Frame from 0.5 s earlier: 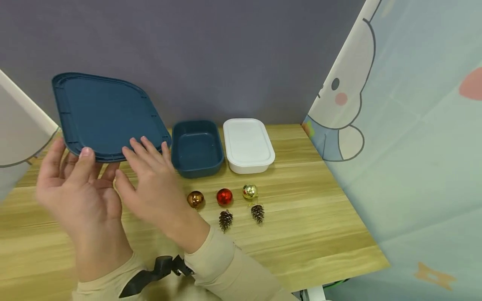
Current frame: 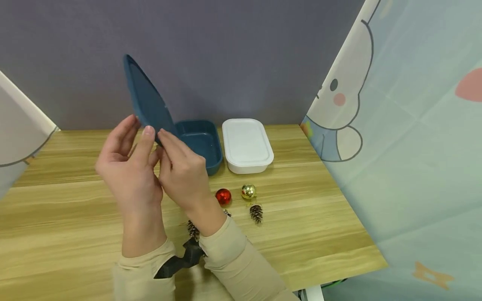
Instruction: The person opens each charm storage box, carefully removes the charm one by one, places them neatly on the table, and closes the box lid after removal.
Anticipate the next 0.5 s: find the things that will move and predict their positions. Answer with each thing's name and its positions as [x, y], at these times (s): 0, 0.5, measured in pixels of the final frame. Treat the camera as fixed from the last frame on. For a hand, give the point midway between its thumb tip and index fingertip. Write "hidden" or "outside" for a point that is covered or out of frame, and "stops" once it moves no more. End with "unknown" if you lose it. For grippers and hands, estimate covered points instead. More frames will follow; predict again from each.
dark blue plastic box lid: [149, 100] [179, 100]
left hand: [136, 120] [170, 133]
right hand: [154, 138] [200, 127]

